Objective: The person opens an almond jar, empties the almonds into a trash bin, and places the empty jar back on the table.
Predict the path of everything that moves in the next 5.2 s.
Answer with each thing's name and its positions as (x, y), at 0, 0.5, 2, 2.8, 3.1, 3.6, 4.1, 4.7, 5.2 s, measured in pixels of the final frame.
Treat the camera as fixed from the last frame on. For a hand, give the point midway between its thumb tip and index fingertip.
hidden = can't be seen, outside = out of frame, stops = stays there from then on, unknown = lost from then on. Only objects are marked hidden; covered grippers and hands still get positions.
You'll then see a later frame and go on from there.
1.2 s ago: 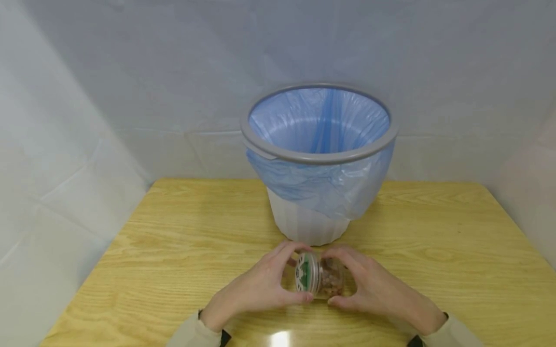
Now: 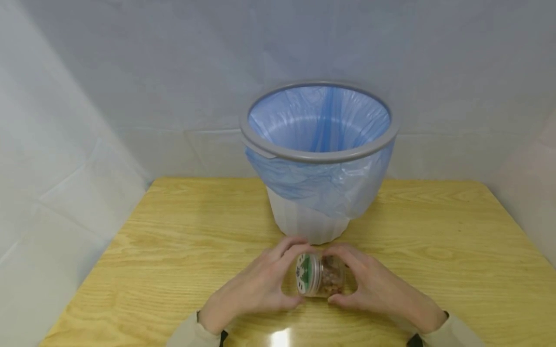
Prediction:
round jar lid with green label and white liner: (307, 274) (307, 275) (303, 272) (300, 275) (296, 275) (289, 271) (283, 272) (272, 273) (271, 275)
left hand: (301, 271) (300, 273) (300, 269) (297, 270) (293, 270) (288, 267) (281, 267) (271, 267) (268, 273)
right hand: (316, 272) (317, 273) (316, 273) (316, 271) (316, 272) (321, 269) (329, 267) stops

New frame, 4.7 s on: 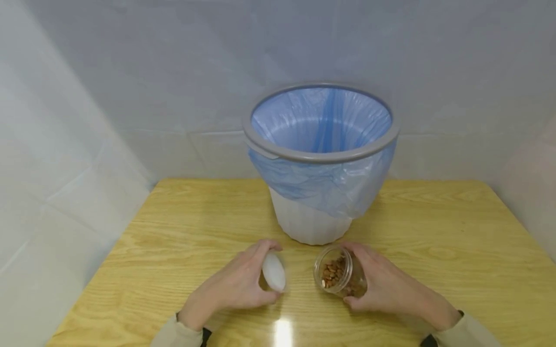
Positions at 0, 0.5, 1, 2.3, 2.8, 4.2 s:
clear plastic jar of almonds: (340, 271) (343, 273) (355, 273) (385, 256) (396, 249) (448, 220)
left hand: (274, 267) (271, 273) (274, 275) (242, 219) (249, 205) (264, 180)
right hand: (333, 266) (335, 268) (342, 270) (378, 256) (391, 248) (437, 221)

